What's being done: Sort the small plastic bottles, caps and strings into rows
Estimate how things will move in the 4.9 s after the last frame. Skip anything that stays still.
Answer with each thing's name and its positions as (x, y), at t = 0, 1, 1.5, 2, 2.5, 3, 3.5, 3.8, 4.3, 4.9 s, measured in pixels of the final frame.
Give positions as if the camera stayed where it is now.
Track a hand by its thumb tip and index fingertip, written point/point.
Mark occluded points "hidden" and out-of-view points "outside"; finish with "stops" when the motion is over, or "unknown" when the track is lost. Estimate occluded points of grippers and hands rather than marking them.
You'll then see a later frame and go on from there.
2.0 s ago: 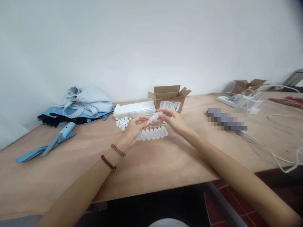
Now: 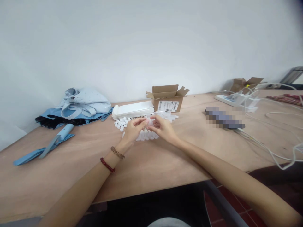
small translucent plastic bottle: (150, 122) (160, 116) (162, 119) (165, 127) (165, 128) (165, 128) (166, 130) stops
short beige string: (147, 120) (157, 111) hidden hidden hidden hidden (163, 124) (163, 124) (163, 124) hidden
left hand: (149, 121)/(149, 121) (162, 123)/(159, 112) (167, 124)/(165, 116) (170, 134)/(169, 122) (168, 133)/(167, 125) (168, 132)/(166, 123) (131, 116)/(132, 116) (129, 121)/(132, 122) (131, 121)/(137, 122) (139, 123)/(143, 121)
right hand: (147, 128)/(149, 120) (158, 114)/(162, 115) (162, 117)/(166, 119) (170, 125)/(171, 129) (171, 128)/(171, 131) (170, 128)/(171, 130) (169, 120)/(166, 119) (168, 121)/(167, 121) (167, 119)/(165, 116) (163, 119)/(160, 116)

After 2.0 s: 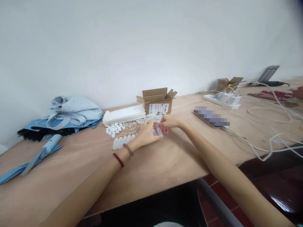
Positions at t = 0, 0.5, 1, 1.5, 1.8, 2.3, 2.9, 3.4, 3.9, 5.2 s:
small translucent plastic bottle: hidden hidden hidden hidden hidden hidden (150, 121) (147, 121) (144, 121) (142, 123)
short beige string: hidden hidden hidden hidden hidden hidden (132, 125) (130, 117) (134, 118) (134, 121)
left hand: (161, 137)/(159, 125) (159, 136)/(158, 128) (159, 135)/(157, 126) (122, 122)/(124, 121) (121, 127)/(124, 128) (123, 127)/(128, 127) (131, 128)/(135, 126) (125, 121)/(130, 115) (126, 122)/(132, 116) (128, 122)/(135, 116)
right hand: (161, 128)/(162, 132) (162, 130)/(162, 133) (161, 130)/(162, 133) (160, 123)/(158, 122) (160, 124)/(159, 123) (158, 122)/(156, 120) (154, 123)/(151, 120) (152, 123)/(148, 120) (150, 123)/(147, 121) (146, 126)/(144, 123)

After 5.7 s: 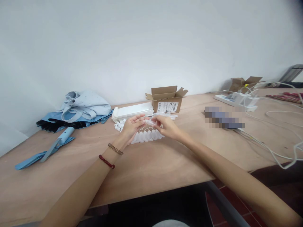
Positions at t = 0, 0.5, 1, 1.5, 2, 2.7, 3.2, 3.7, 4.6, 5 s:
small translucent plastic bottle: (151, 122) (152, 125) (152, 123) (152, 124) (154, 120) (171, 123) (170, 130) stops
short beige string: (144, 118) (145, 118) (147, 118) (149, 120) (152, 115) hidden hidden hidden (167, 125) (167, 125)
left hand: (147, 121)/(146, 116) (149, 122)/(147, 114) (151, 123)/(148, 115) (152, 123)/(152, 122) (156, 130)/(155, 115) (174, 129)/(173, 116) (174, 135)/(172, 128) (173, 135)/(171, 129) (140, 119)/(143, 120) (130, 122)/(134, 122)
right hand: (154, 125)/(153, 124) (151, 128)/(149, 120) (151, 127)/(153, 124) (150, 128)/(151, 123) (153, 122)/(156, 124) (170, 116)/(176, 124) (173, 123)/(174, 128) (170, 124)/(173, 130) (173, 120)/(171, 119) (173, 121)/(170, 120)

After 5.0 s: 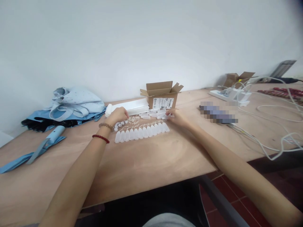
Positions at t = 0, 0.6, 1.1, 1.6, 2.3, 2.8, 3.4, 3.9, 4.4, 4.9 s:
small translucent plastic bottle: hidden hidden hidden (163, 112) (162, 112) (156, 114) stops
short beige string: hidden hidden (132, 119) (130, 110) (132, 107) (149, 113) (151, 114) stops
left hand: (124, 119)/(128, 119) (130, 120)/(132, 120) (131, 120)/(132, 121) (131, 111)/(131, 112) (134, 107)/(133, 107) (151, 116)/(151, 117) (153, 116)/(152, 118) (154, 116)/(153, 117) (155, 117)/(154, 118) (155, 112)/(154, 118)
right hand: (168, 118)/(166, 116) (170, 119)/(166, 116) (169, 116)/(166, 114) (170, 116)/(167, 113) (167, 115)/(165, 113) (161, 117)/(159, 113) (160, 117)/(158, 114) (160, 118)/(158, 114) (160, 119)/(157, 116) (157, 119)/(154, 114)

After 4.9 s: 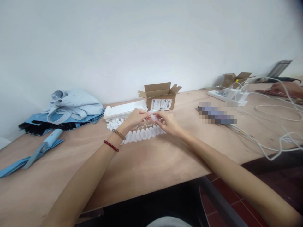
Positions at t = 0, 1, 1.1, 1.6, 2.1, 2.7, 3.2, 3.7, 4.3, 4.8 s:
small translucent plastic bottle: (154, 118) (154, 118) (154, 117) (155, 116) (157, 116) (155, 115) (154, 115) (136, 141) (111, 164) (112, 160)
short beige string: (150, 114) (151, 114) (151, 113) (150, 111) (153, 111) (151, 112) (150, 112) (137, 127) (118, 149) (118, 148)
left hand: (153, 113)/(152, 120) (156, 117)/(156, 119) (156, 117)/(156, 118) (155, 114)/(150, 108) (158, 114)/(157, 117) (155, 114)/(157, 115) (154, 114)/(153, 110) (138, 144)/(140, 132) (111, 172)/(115, 154) (114, 168)/(117, 152)
right hand: (155, 121)/(152, 115) (155, 120)/(152, 114) (156, 120)/(152, 114) (155, 118)/(155, 114) (154, 117)/(157, 116) (154, 117)/(153, 114) (154, 116)/(155, 115) (135, 136)/(135, 137) (119, 168)/(115, 162) (121, 173)/(114, 164)

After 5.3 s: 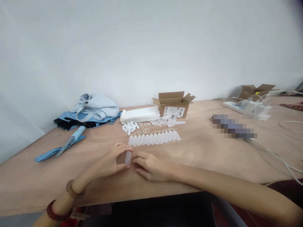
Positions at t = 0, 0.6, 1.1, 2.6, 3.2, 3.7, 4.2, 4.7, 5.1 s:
small translucent plastic bottle: hidden hidden hidden (151, 127) (153, 130) (148, 136) (138, 163) (135, 157) (134, 158)
short beige string: hidden hidden (140, 128) (147, 124) (152, 125) (146, 137) (140, 151) (136, 148) (136, 148)
left hand: (129, 165)/(133, 150) (130, 167)/(132, 149) (140, 129)/(141, 131) (148, 125)/(148, 126) (149, 131)/(154, 126) (149, 144)/(151, 132) (135, 170)/(139, 152) (136, 164)/(137, 150) (130, 167)/(130, 145)
right hand: (137, 171)/(132, 168) (138, 171)/(133, 167) (155, 123)/(152, 124) (153, 132)/(151, 129) (152, 133)/(149, 127) (147, 140)/(145, 138) (141, 158)/(143, 162) (138, 166)/(137, 154) (136, 171)/(134, 152)

